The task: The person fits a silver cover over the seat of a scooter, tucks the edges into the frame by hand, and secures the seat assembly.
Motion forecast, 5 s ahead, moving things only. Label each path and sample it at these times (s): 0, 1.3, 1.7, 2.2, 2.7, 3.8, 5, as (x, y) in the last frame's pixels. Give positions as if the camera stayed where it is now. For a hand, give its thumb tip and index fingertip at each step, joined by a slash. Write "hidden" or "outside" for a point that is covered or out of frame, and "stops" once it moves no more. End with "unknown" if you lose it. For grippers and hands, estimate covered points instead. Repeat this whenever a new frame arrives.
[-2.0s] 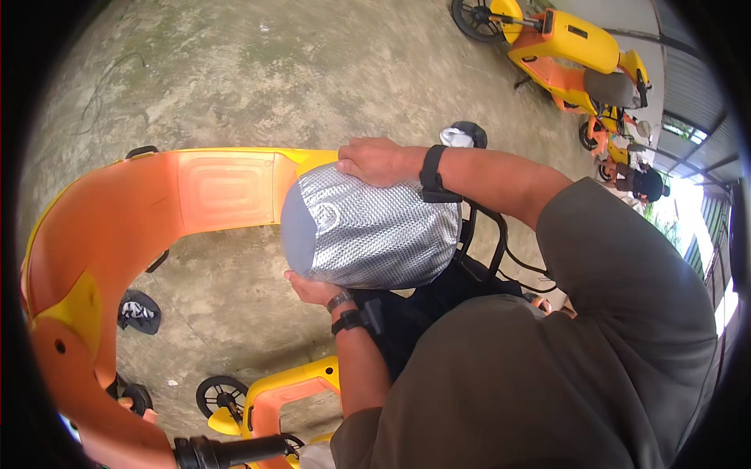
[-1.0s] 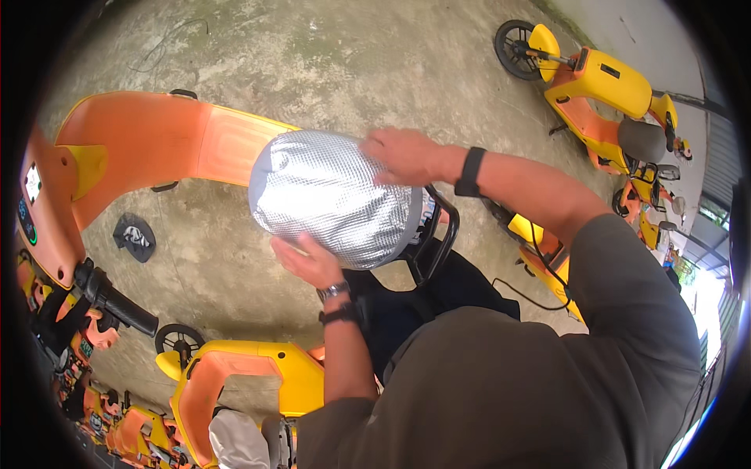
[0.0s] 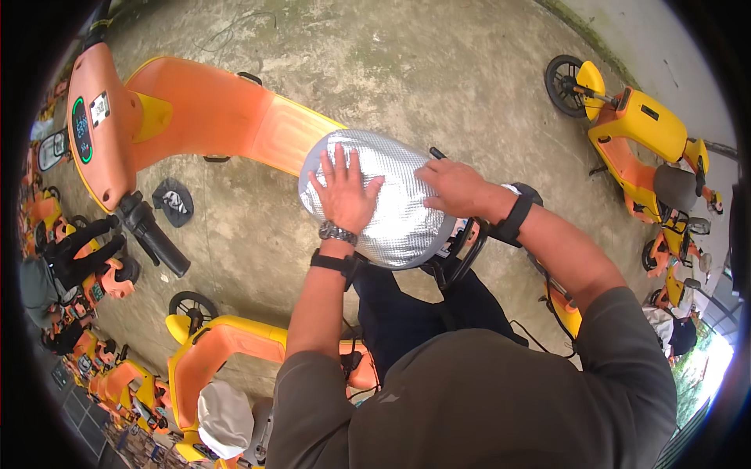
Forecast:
scooter seat with silver cover: (378, 199) (376, 200) (375, 189) (370, 188) (359, 193) (269, 166) (264, 158)
left hand: (384, 181)/(355, 153) (360, 172)/(342, 149) (400, 253)/(407, 225) (438, 245)/(443, 231) (410, 252)/(417, 230) (252, 166)/(224, 107) (232, 128)/(243, 91)
right hand: (426, 209)/(422, 179) (495, 238)/(495, 230) (497, 266)/(492, 263) (513, 282)/(511, 280) (514, 258)/(511, 257) (352, 194)/(365, 164) (328, 132)/(325, 130)

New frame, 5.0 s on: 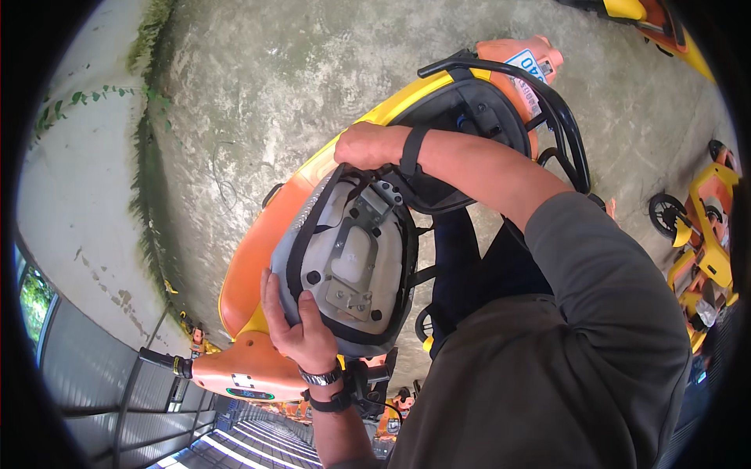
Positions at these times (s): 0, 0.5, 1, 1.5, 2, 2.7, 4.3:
scooter seat with silver cover: (345, 258) (343, 259) (333, 268) (352, 275) (362, 281) (360, 256) (331, 288)
left hand: (303, 298)/(274, 278) (301, 304)/(273, 282) (372, 196)/(367, 192) (354, 187)/(359, 183) (380, 179)/(371, 182) (420, 237)/(425, 236) (407, 264)/(398, 270)
right hand: (354, 164)/(351, 163) (344, 166)/(336, 166) (342, 173)/(342, 171) (368, 164)/(370, 157) (375, 169)/(370, 163) (417, 228)/(429, 223) (425, 259)/(428, 255)

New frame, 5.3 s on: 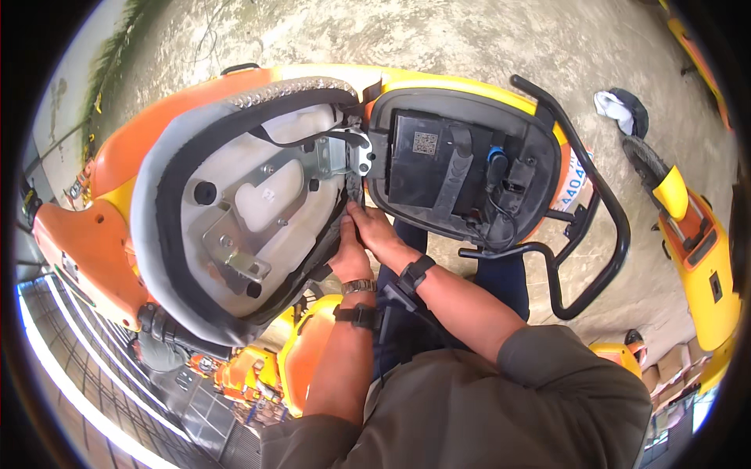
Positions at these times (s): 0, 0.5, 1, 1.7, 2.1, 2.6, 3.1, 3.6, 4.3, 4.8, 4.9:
scooter seat with silver cover: (244, 209) (238, 214) (269, 191) (251, 197) (243, 200) (246, 197) (262, 197) (272, 202) (266, 196) (251, 199) (245, 198)
left hand: (346, 217)/(331, 216) (350, 218)/(351, 220) (350, 246)/(347, 240) (249, 294)/(171, 294) (238, 284)/(189, 282) (245, 286)/(191, 290) (213, 282)/(214, 257) (228, 265)/(200, 240) (233, 225)/(221, 204) (262, 232)/(229, 214) (260, 230)/(226, 211)
right hand: (350, 201)/(348, 223) (358, 213)/(356, 226) (336, 283)/(322, 268) (294, 300)/(294, 284) (293, 289)/(289, 285) (307, 292)/(301, 287) (256, 313)/(253, 284) (252, 303)/(237, 277) (258, 225)/(264, 204) (245, 199)/(259, 178) (239, 201)/(252, 179)

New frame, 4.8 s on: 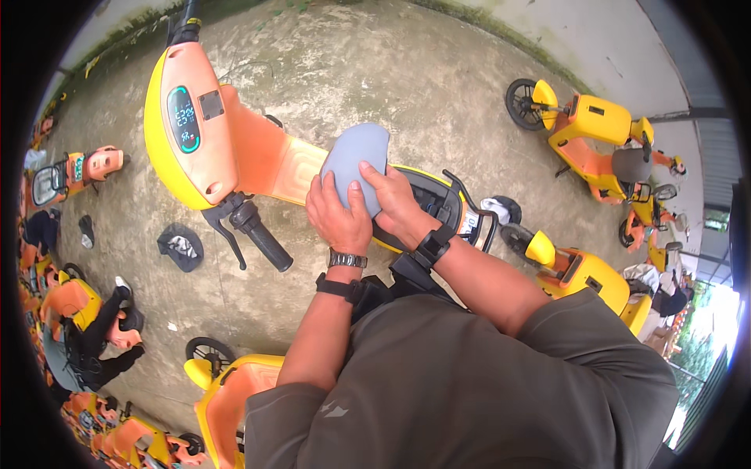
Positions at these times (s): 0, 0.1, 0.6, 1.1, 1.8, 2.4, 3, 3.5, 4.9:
scooter seat with silver cover: (356, 168) (352, 166) (349, 166) (360, 184) (346, 169) (340, 184) (363, 183) (376, 180) (342, 193)
left hand: (353, 184)/(327, 173) (351, 184)/(324, 172) (344, 188)/(319, 175) (393, 199)/(355, 182) (362, 185)/(326, 153) (359, 182)/(333, 143) (372, 180)/(352, 156) (397, 189)/(376, 166) (360, 173)/(339, 150)
right hand: (362, 163)/(355, 163) (358, 163)/(351, 163) (358, 167)/(355, 161) (396, 135)/(397, 145) (392, 138)/(378, 153) (362, 138)/(358, 145) (379, 148)/(371, 153) (384, 150)/(374, 157) (363, 150)/(353, 155)

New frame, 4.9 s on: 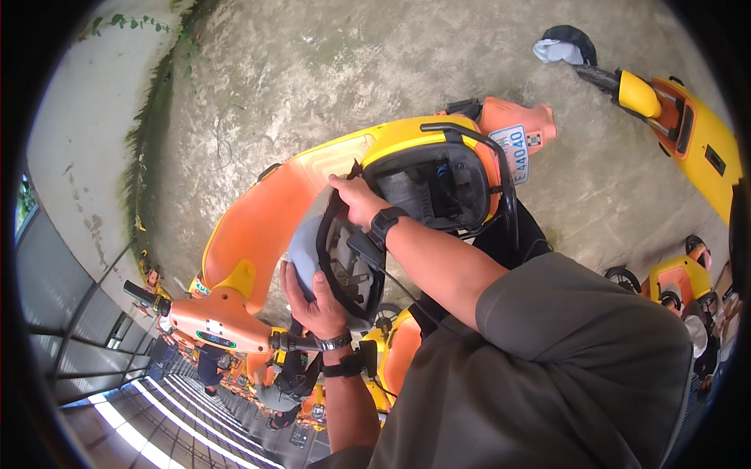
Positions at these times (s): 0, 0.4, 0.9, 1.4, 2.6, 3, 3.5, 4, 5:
scooter seat with silver cover: (334, 252) (330, 251) (352, 222) (423, 198) (413, 185) stops
left hand: (314, 273)/(287, 265) (304, 275)/(281, 268) (361, 247)/(323, 242) (410, 231)/(377, 219) (510, 295)/(504, 293) (489, 283)/(476, 277) (544, 287)/(541, 283) (545, 282)/(547, 274) (485, 295)/(477, 287)
right hand: (329, 172)/(327, 183) (326, 192)/(332, 203) (372, 184)/(374, 175) (477, 140)/(474, 136) (557, 98)/(560, 99) (506, 82)/(515, 85) (449, 58)/(444, 50) (468, 134)/(457, 120) (586, 113)/(590, 122)

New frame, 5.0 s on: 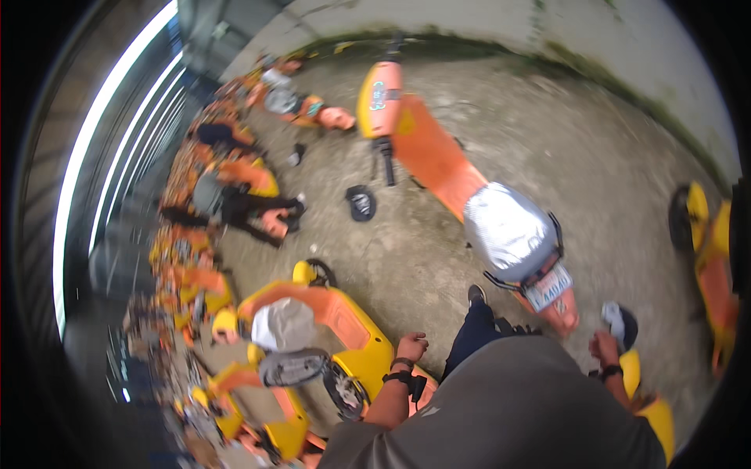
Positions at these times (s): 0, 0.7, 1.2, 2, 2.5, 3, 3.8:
left hand: (422, 341)/(422, 334) (424, 351)/(424, 349) (419, 352)/(417, 350) (466, 245)/(469, 250) (458, 233)/(471, 243) (460, 242)/(460, 245) (467, 234)/(466, 230)
right hand: (598, 330)/(593, 338) (556, 265)/(560, 244) (548, 267)/(544, 253) (519, 209)/(525, 207) (511, 198)/(517, 208) (500, 203)/(503, 201) (503, 203)/(506, 206)

